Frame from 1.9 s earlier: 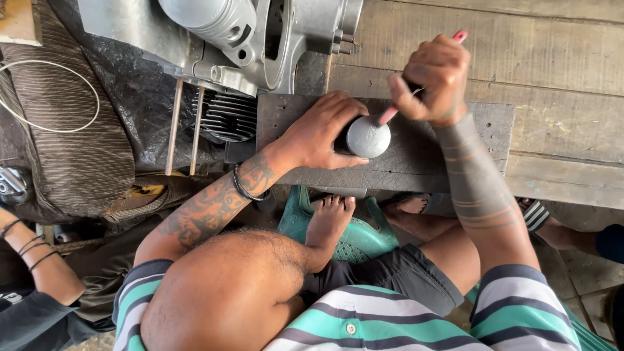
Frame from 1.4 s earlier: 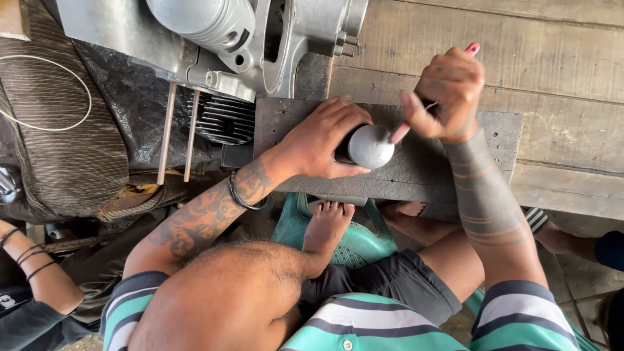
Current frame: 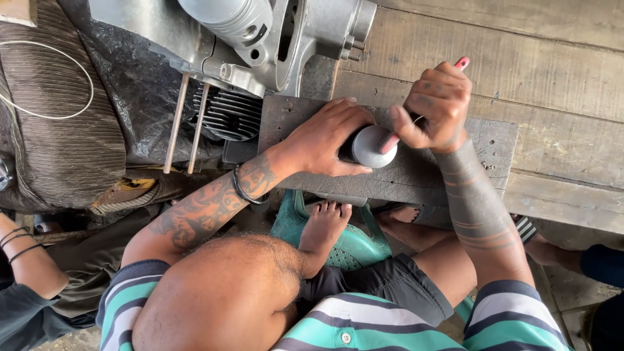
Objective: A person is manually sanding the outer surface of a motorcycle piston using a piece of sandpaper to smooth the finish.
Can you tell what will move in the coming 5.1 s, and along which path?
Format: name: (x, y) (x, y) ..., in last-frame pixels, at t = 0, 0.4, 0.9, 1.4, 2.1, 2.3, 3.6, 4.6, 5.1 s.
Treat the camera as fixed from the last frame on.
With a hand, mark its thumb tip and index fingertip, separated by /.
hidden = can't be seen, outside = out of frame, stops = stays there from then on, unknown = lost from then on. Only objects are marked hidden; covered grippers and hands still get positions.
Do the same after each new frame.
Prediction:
pink-handled sanding tool: (391, 142) (387, 147) (396, 140) (386, 158) (389, 158) (400, 141) (387, 149) (393, 124) (406, 151)
right hand: (392, 103)/(413, 116) (388, 111)/(411, 120) (395, 108)/(417, 117) (383, 122)/(406, 128) (388, 121)/(410, 127) (401, 109)/(422, 118) (388, 115)/(410, 124) (402, 92)/(412, 108) (422, 164)/(408, 135)

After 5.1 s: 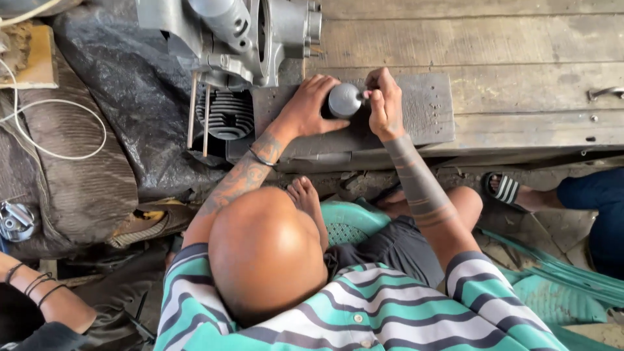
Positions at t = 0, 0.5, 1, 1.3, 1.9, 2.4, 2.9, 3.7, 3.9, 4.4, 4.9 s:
pink-handled sanding tool: (367, 95) (376, 79) (368, 99) (370, 95) (364, 111) (363, 114) (360, 116) (365, 107) (363, 118) (364, 112) (364, 113)
left hand: (349, 125)/(342, 91) (348, 124)/(338, 92) (348, 122)/(339, 87) (348, 123)/(338, 86) (336, 123)/(340, 90) (346, 129)/(339, 90) (343, 132)/(334, 93) (343, 137)/(337, 96) stops
right hand: (377, 94)/(366, 87) (391, 85)/(389, 89) (383, 95)/(390, 100) (381, 95)/(391, 100) (377, 103)/(384, 107) stops

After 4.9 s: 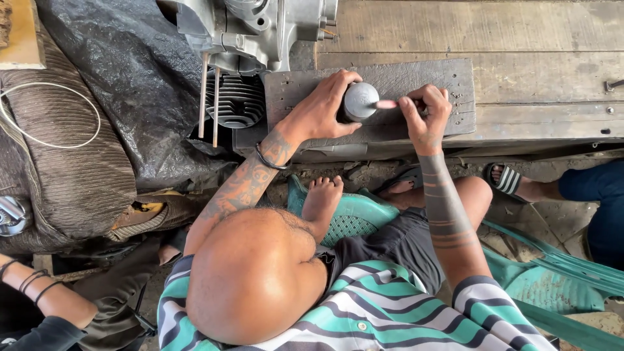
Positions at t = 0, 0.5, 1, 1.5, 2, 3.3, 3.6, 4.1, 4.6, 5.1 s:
loose grey metal piston: (360, 101) (359, 101) (360, 102) (360, 103) (361, 104) (359, 105) (355, 104) (356, 93) (349, 80) (346, 82)
pink-handled sanding tool: (386, 104) (386, 107) (385, 107) (384, 109) (386, 105) (376, 82) (367, 96) (371, 81) (371, 66) (375, 63)
left hand: (359, 128)/(362, 81) (360, 128)/(365, 82) (360, 129)/(361, 83) (359, 130)/(365, 84) (366, 129)/(368, 83) (364, 132)/(360, 88) (360, 130)/(359, 88) (356, 115)/(351, 80) (355, 102)/(342, 63) (344, 99)/(340, 60)
right hand: (401, 95)/(406, 100) (401, 96)/(406, 102) (400, 95)/(406, 100) (400, 98)/(405, 102) (402, 96)/(408, 100) (383, 67)/(397, 76) (385, 78)/(392, 83) (388, 64)/(394, 80) (388, 56)/(394, 77) (376, 69)/(383, 76)

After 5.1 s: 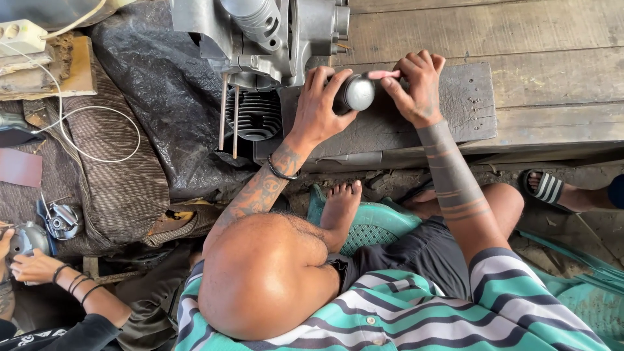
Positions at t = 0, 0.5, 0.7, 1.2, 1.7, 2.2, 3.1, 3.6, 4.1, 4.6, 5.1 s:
pink-handled sanding tool: (384, 74) (381, 84) (401, 78) (386, 98) (383, 101) (385, 95) (385, 99) (385, 97) (383, 102) (377, 112) (375, 114)
left hand: (356, 110)/(349, 73) (356, 114)/(360, 77) (356, 116)/(365, 79) (360, 119)/(366, 78) (368, 115)/(362, 78) (363, 114)/(364, 75) (358, 116)/(364, 78) (370, 114)/(363, 77) (368, 115)/(366, 75) stops
right hand: (384, 80)/(394, 86) (393, 79)/(398, 85) (412, 78)/(413, 88) (398, 97)/(406, 99) (389, 101)/(403, 101) (392, 100)/(407, 99) (391, 101)/(406, 102) (392, 101)/(406, 101) (393, 100)/(408, 100) (390, 104)/(405, 105) (387, 109)/(404, 106)

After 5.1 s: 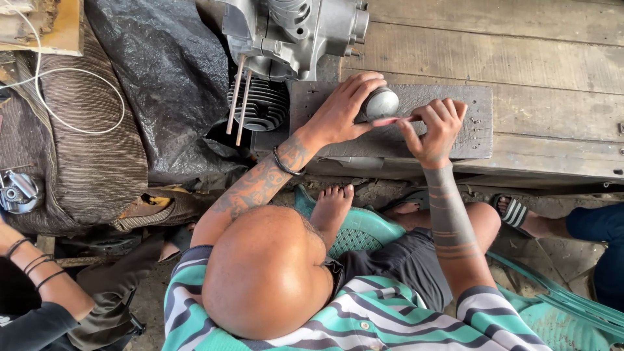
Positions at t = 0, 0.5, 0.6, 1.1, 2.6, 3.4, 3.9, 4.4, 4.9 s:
pink-handled sanding tool: (387, 121) (384, 122) (399, 109) (396, 114) (387, 122) (393, 118) (404, 104) stops
left hand: (382, 124)/(388, 85) (383, 124)/(388, 83) (383, 124)/(387, 83) (383, 123)/(386, 82) (368, 119)/(386, 85) stops
right hand: (402, 118)/(416, 118) (400, 117)/(414, 119) (406, 112)/(420, 115) (404, 115)/(420, 113) (397, 120)/(414, 115) (402, 117)/(417, 116) (411, 109)/(421, 112) stops

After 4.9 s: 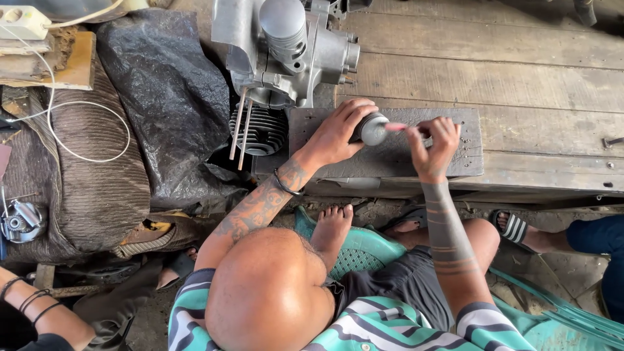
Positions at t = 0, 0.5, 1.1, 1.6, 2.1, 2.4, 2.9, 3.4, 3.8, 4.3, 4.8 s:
pink-handled sanding tool: (396, 127) (391, 133) (395, 129) (398, 124) (393, 132) (397, 123) (393, 128) (384, 139) (392, 131) (396, 126) (396, 123)

